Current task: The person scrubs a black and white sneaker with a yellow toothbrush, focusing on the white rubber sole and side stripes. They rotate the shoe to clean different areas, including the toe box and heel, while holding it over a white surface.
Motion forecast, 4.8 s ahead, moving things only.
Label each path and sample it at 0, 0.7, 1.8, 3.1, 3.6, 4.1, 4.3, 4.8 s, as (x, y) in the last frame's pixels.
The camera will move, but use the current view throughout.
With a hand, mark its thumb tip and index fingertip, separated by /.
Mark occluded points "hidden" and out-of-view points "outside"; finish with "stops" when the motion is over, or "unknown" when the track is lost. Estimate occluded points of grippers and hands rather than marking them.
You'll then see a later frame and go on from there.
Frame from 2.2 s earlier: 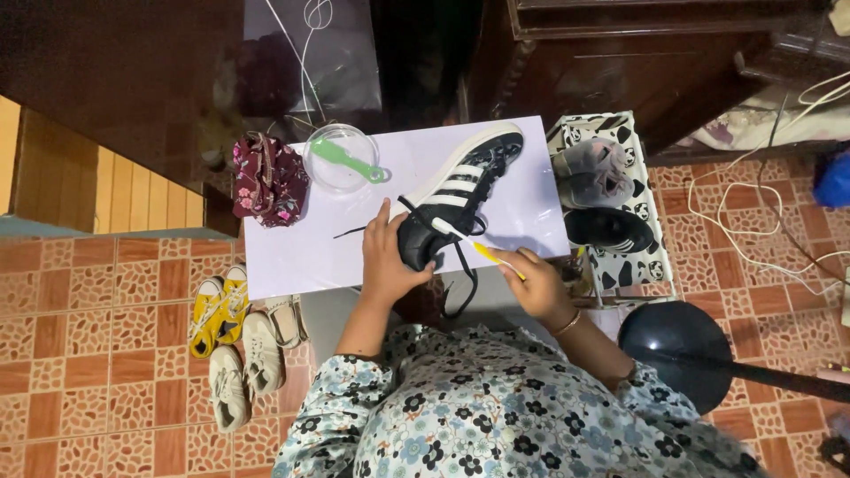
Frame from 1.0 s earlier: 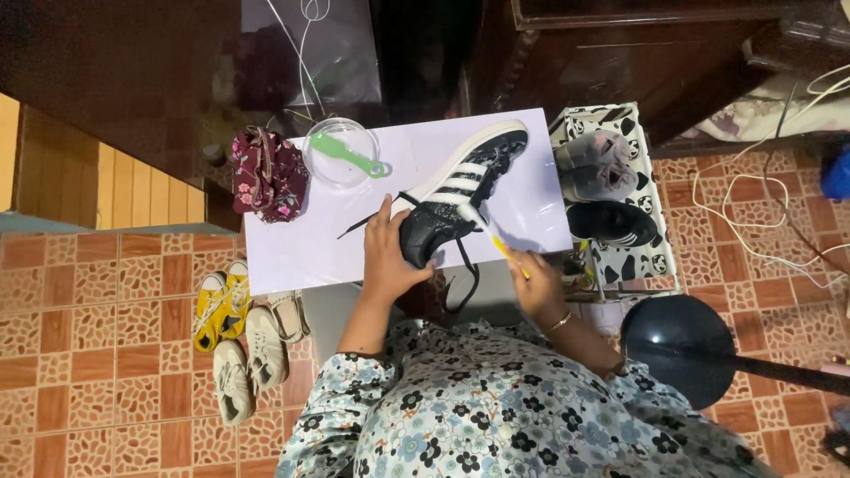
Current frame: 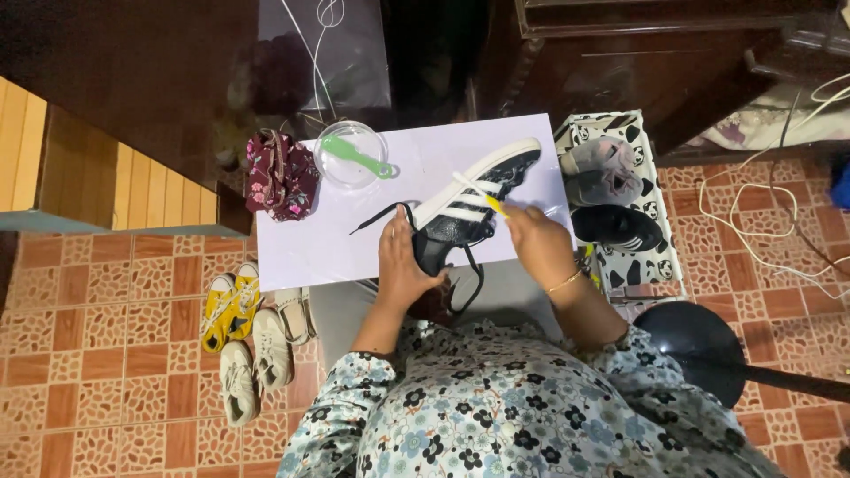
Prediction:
black sneaker with white stripes: (471, 202) (476, 203) (477, 202) (468, 197) (466, 195) (457, 194) (452, 187) (451, 189)
yellow and white toothbrush: (491, 200) (528, 187) (450, 258) (519, 224) (524, 222) (520, 214) (466, 242) (548, 148)
left hand: (446, 268)/(405, 215) (449, 278)/(427, 220) (444, 285)/(391, 229) (412, 259)/(407, 197) (435, 245)/(422, 200) (409, 208)/(391, 192) (398, 197)/(382, 188) (398, 206)/(384, 196)
right hand: (508, 222)/(504, 211) (541, 217)/(540, 202) (474, 276)/(464, 268) (531, 247)/(525, 228) (535, 245)/(530, 225) (531, 238)/(526, 218) (489, 266)/(477, 252) (558, 177)/(556, 156)

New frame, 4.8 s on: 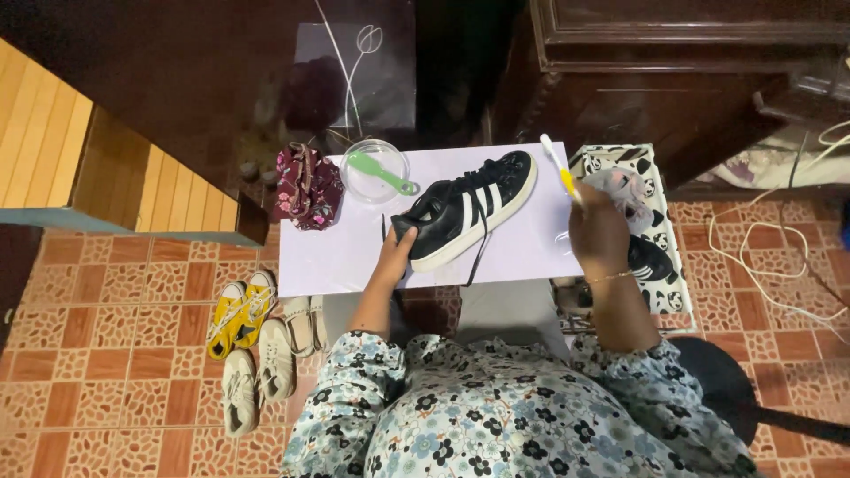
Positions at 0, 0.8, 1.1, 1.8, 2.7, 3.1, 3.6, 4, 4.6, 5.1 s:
yellow and white toothbrush: (564, 174) (412, 158) (411, 157) (506, 239) (487, 236) (460, 253) (484, 223) (495, 224) (519, 228) (499, 227)
right hand: (573, 202)/(572, 182) (432, 166)/(428, 162) (432, 161)/(425, 157) (526, 266)/(518, 253) (503, 263)/(496, 246) (481, 276)/(472, 261) (502, 248)/(494, 233) (511, 249)/(504, 234) (533, 255)/(527, 238) (513, 252)/(510, 242)

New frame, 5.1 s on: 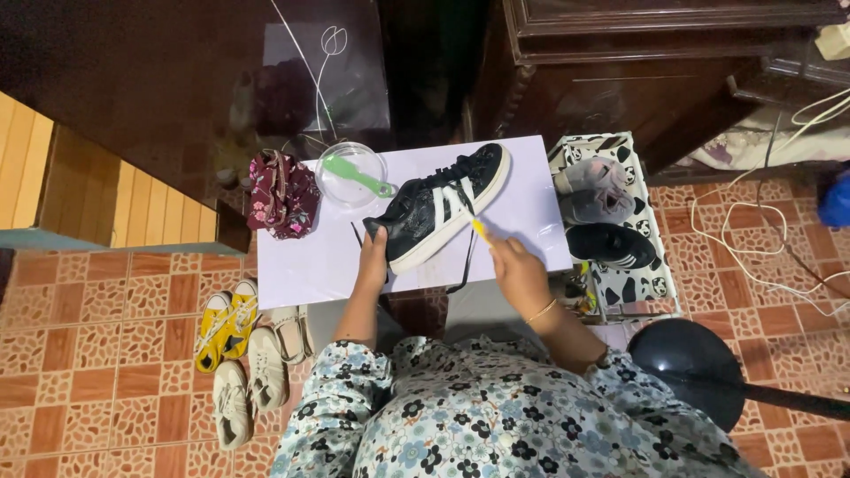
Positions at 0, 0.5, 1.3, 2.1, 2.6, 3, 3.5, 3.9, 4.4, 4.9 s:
black sneaker with white stripes: (441, 206) (438, 206) (441, 208) (445, 210) (450, 214) (449, 213) (448, 212) (447, 211) (447, 212) (454, 224)
yellow and white toothbrush: (477, 226) (484, 241) (524, 217) (517, 212) (533, 189) (485, 238) (455, 250) (445, 269) (481, 278) (487, 256)
left hand: (382, 218)/(375, 215) (377, 223)/(374, 222) (383, 219)/(375, 214) (388, 227)/(375, 218) (400, 234)/(384, 221) (394, 231)/(382, 222) (391, 228)/(379, 220) (389, 227)/(380, 219) (390, 228)/(380, 221) (411, 247)/(394, 225)
right hand: (492, 251)/(488, 241) (500, 267)/(493, 252) (533, 241)/(531, 222) (525, 239)/(523, 221) (540, 208)/(538, 192) (500, 259)/(493, 246) (475, 272)/(467, 263) (468, 286)/(460, 279) (498, 296)/(489, 284) (501, 276)/(492, 257)

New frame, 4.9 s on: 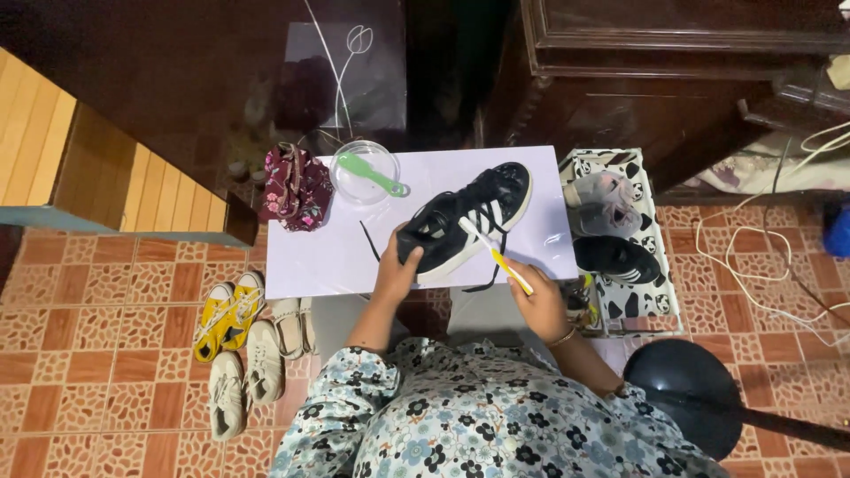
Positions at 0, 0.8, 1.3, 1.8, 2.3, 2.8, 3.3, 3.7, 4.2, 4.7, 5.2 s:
yellow and white toothbrush: (497, 256) (504, 262) (500, 259) (493, 256) (496, 256) (496, 258) (498, 252) (429, 165) (414, 172) (432, 168) (538, 265)
left hand: (422, 243)/(406, 221) (434, 270)/(417, 230) (431, 269)/(411, 237) (427, 268)/(414, 240) (429, 267)/(410, 239) (430, 267)/(411, 238) (432, 267)/(414, 236) (434, 268)/(417, 237) (433, 270)/(415, 236) (435, 271)/(416, 237) (424, 276)/(425, 246)
right hand: (510, 277)/(502, 258) (519, 282)/(513, 266) (510, 280)/(504, 266) (511, 279)/(500, 256) (513, 278)/(504, 262) (509, 281)/(503, 266) (516, 273)/(510, 257) (446, 177)/(437, 166) (430, 180)/(424, 176) (452, 176)/(442, 172) (552, 282)/(537, 268)

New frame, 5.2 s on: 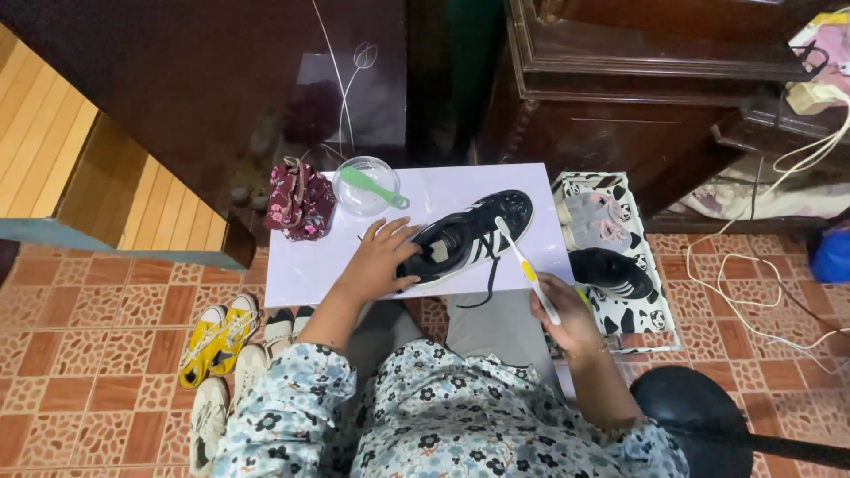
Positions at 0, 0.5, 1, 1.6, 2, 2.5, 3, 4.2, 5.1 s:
black sneaker with white stripes: (465, 239) (472, 245) (476, 239) (481, 232) stops
yellow and white toothbrush: (527, 270) (534, 297) (498, 288) (498, 289) (481, 296) (479, 275) (475, 264) (476, 274) (472, 274)
left hand: (417, 280)/(417, 251) (465, 250)/(471, 231) (463, 228)/(462, 216) (448, 250)/(445, 239) (445, 269)/(425, 218) (435, 257)/(427, 229) (427, 256)/(421, 230) stops
right hand: (541, 285)/(527, 273) (543, 324)/(544, 299) (513, 303)/(504, 292) (513, 305)/(506, 286) (489, 316)/(483, 306) (493, 278)/(489, 273) (484, 265)/(487, 264) (485, 274)/(484, 270) (484, 275)/(482, 272)

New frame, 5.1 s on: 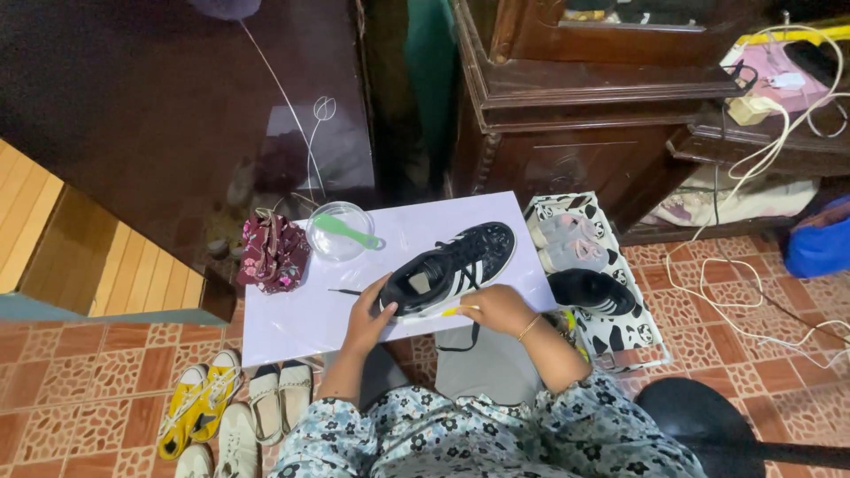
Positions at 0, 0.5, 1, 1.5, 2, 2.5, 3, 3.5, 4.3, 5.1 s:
black sneaker with white stripes: (448, 270) (449, 267) (447, 268) (447, 269) (446, 270) (442, 270) (443, 271) (440, 271) (429, 278) (439, 277)
yellow and white toothbrush: (449, 312) (451, 294) (452, 306) (441, 311) (450, 305) (430, 328) (429, 329) (440, 300) (387, 228) (429, 223)
left hand: (396, 301)/(391, 274) (398, 305)/(390, 276) (397, 306)/(389, 278) (395, 306)/(388, 278) (388, 301)/(388, 277) (362, 300)/(388, 277) (365, 298)/(389, 275) (365, 300)/(387, 277) (406, 315)/(389, 277) (415, 325)/(387, 285)
right hand: (460, 312)/(459, 308) (467, 296)/(467, 290) (463, 307)/(462, 302) (451, 313)/(454, 308) (460, 309)/(460, 307) (449, 337)/(445, 331) (443, 340)/(443, 335) (460, 313)/(457, 304) (402, 232)/(405, 228) (446, 233)/(438, 233)

